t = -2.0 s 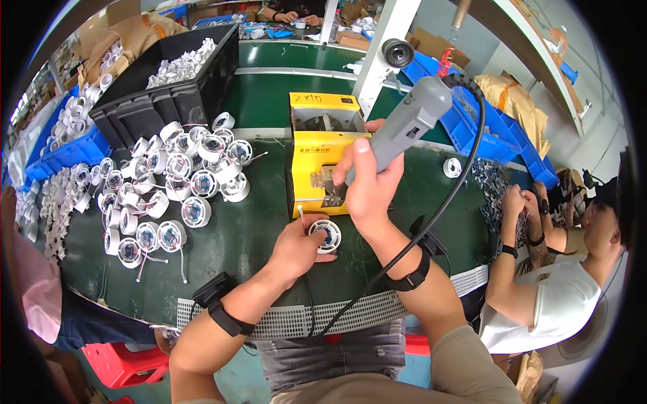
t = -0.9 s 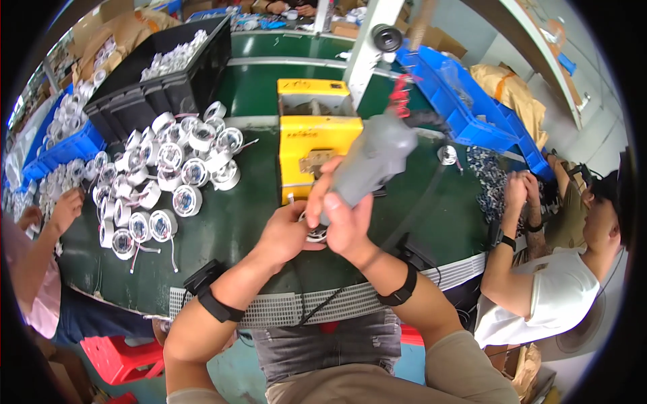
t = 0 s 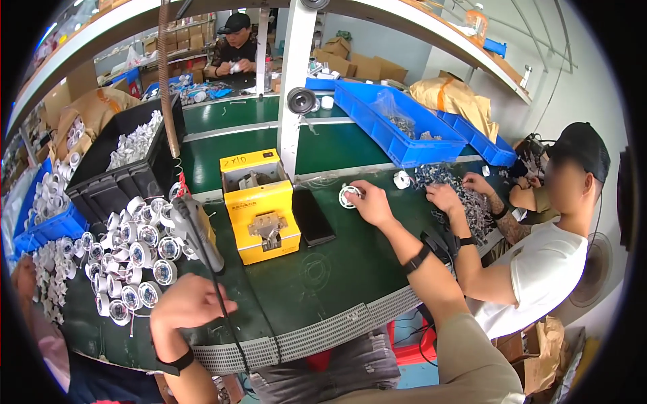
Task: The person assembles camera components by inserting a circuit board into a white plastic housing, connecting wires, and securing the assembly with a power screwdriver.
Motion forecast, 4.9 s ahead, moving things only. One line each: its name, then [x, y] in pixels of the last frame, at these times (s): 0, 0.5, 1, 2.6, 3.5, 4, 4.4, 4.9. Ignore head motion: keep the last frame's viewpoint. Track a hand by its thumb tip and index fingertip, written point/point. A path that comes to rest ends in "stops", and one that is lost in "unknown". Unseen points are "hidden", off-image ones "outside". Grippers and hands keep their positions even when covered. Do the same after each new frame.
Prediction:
grey power screwdriver: [198, 232] [198, 232] [198, 232] [198, 232] [302, 164] [298, 168] [300, 199] [289, 212]
white camera housing with wired board: [350, 196] [276, 270] [270, 272] [282, 273] [275, 276] stops
left hand: [233, 309]/[222, 310] [272, 268]/[286, 253] [252, 255]/[274, 257] [274, 276]/[278, 242] [278, 272]/[279, 264] stops
right hand: [346, 197]/[352, 187] [289, 266]/[280, 247] [290, 275]/[295, 275] [287, 273]/[290, 256] [269, 192]/[284, 158] [277, 183]/[286, 164] [286, 212]/[288, 191] [281, 229]/[280, 207]

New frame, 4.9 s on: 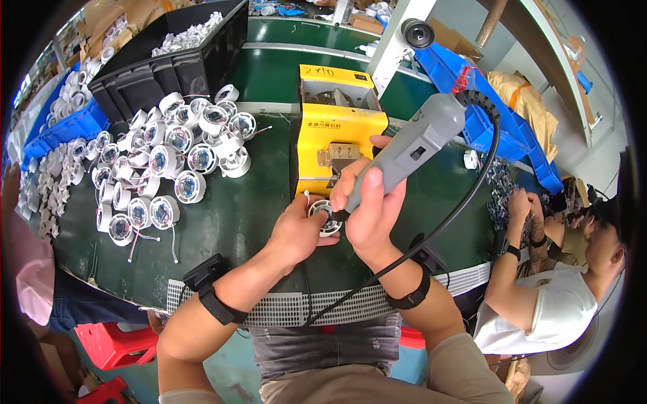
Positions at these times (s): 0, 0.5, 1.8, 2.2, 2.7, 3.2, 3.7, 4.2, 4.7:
grey power screwdriver: [409, 149] [406, 152] [300, 121] stops
white camera housing with wired board: [471, 160] [471, 160] [356, 197] [325, 216] [320, 222] [321, 219] [332, 205] [335, 221] [334, 222]
left hand: [325, 210]/[328, 203] [324, 211]/[327, 203] [342, 242]/[344, 193] [341, 237]/[342, 197] [328, 204]/[340, 200] [319, 194]/[340, 197] [330, 196]/[340, 178] [340, 217]/[358, 187] [345, 221]/[350, 196]
right hand: [377, 167]/[372, 139] [375, 169]/[369, 142] [354, 223]/[373, 178] [359, 214]/[345, 212] [365, 216]/[357, 217] [347, 222]/[350, 223] [357, 226]/[359, 217] [350, 229]/[355, 217] [348, 211]/[349, 201]

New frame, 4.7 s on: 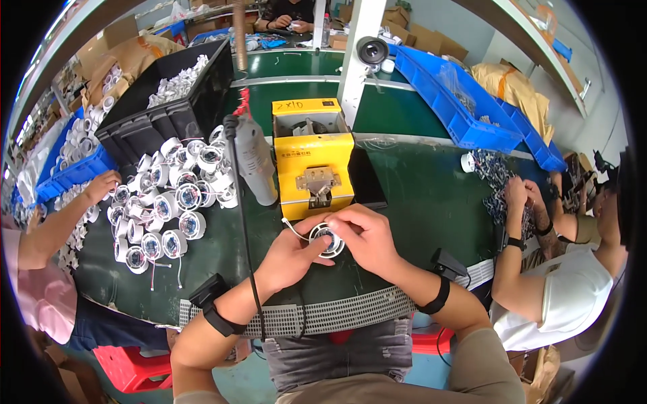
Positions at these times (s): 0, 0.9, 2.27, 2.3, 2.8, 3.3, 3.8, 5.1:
grey power screwdriver: [254, 160] [361, 120] [356, 171] [356, 171] [238, 160] stops
white camera housing with wired board: [327, 239] [320, 238] [314, 239] [314, 240] [225, 206] hidden hidden hidden
white camera housing with wired board: [468, 162] [468, 162] [468, 162] [468, 162] [468, 162] [451, 158] [330, 242] [328, 230]
left hand: [330, 237]/[334, 214] [319, 233]/[323, 223] [313, 230]/[320, 224] [313, 230]/[320, 224] [224, 212]/[217, 193] [240, 244]/[237, 241] [322, 234]/[338, 225] [306, 220]/[322, 209]
right hand: [331, 228]/[331, 219] [341, 129]/[354, 107] [328, 192]/[333, 167] [327, 191]/[332, 167] [385, 163]/[387, 145] [445, 165]/[459, 150] [328, 268]/[326, 211] [343, 232]/[346, 219]

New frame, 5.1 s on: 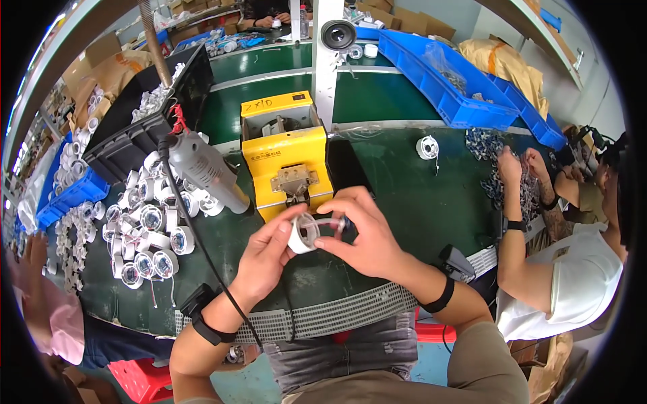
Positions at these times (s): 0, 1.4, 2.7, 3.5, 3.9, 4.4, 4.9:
grey power screwdriver: [207, 170] [207, 170] [319, 111] [309, 165] [307, 173] [213, 179] [213, 179]
white camera housing with wired board: [303, 233] [315, 239] [303, 236] [300, 235] [297, 236] [219, 221] hidden
white camera housing with wired board: [428, 148] [428, 148] [428, 148] [428, 148] [428, 148] [428, 148] [387, 153]
left hand: [285, 223]/[304, 208] [309, 244]/[310, 205] [301, 231]/[303, 222] [298, 230]/[302, 220] [296, 227]/[301, 222] [226, 223]/[217, 207] [267, 278]/[272, 278]
right hand: [326, 232]/[327, 218] [321, 243]/[322, 218] [302, 118]/[316, 102] [297, 179]/[307, 155] [297, 186]/[306, 163] [360, 161]/[364, 139] [380, 173]/[392, 140]

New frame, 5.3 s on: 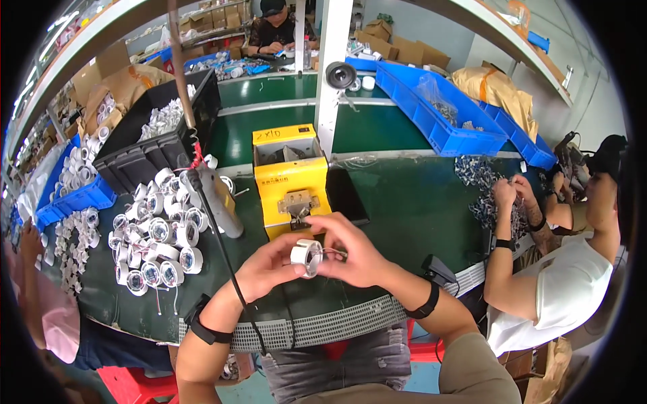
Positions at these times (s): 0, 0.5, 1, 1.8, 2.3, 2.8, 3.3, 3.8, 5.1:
grey power screwdriver: [217, 201] [217, 201] [217, 201] [217, 201] [217, 201] [217, 201] [304, 153] [330, 143] [325, 191]
left hand: [304, 267]/[311, 240] [288, 254]/[300, 233] [283, 236]/[304, 229] [296, 253]/[305, 222] [300, 256]/[307, 220] [312, 259]/[315, 235] [309, 256]/[314, 245] [306, 255]/[312, 247] [302, 255]/[308, 248]
right hand: [315, 264]/[310, 228] [326, 245]/[327, 244] [318, 258]/[323, 252] [322, 254]/[312, 246] [315, 258]/[318, 242] [314, 237]/[313, 224] [272, 194]/[294, 134] [297, 154]/[313, 135] [295, 213]/[307, 190]

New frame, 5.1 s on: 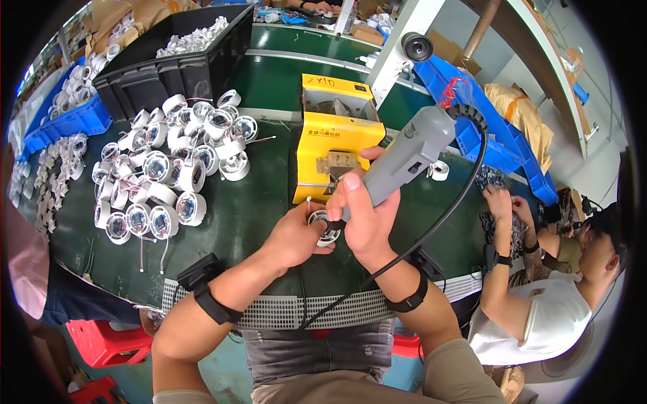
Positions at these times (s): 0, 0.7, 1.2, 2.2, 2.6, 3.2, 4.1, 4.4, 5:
grey power screwdriver: [400, 160] [289, 136] stops
white camera housing with wired board: [323, 227] [233, 163] hidden hidden hidden hidden hidden hidden hidden
white camera housing with wired board: [438, 171] [438, 171] [438, 167] [339, 229] [335, 225] [332, 235] [337, 222] [342, 229] [332, 229]
left hand: [324, 223]/[330, 217] [230, 177]/[223, 140] [302, 205]/[287, 202] [341, 252]/[357, 213] [327, 214]/[338, 197] [326, 216]/[337, 218] [328, 217]/[343, 187] [337, 225]/[352, 191] [336, 225]/[342, 211]
right hand: [350, 175]/[362, 153] [404, 154]/[409, 141] [429, 165]/[437, 164] [363, 205]/[353, 207] [362, 236]/[364, 236] [347, 248]/[360, 244] [352, 229]/[351, 220] [346, 235]/[356, 225] [335, 195]/[351, 169]

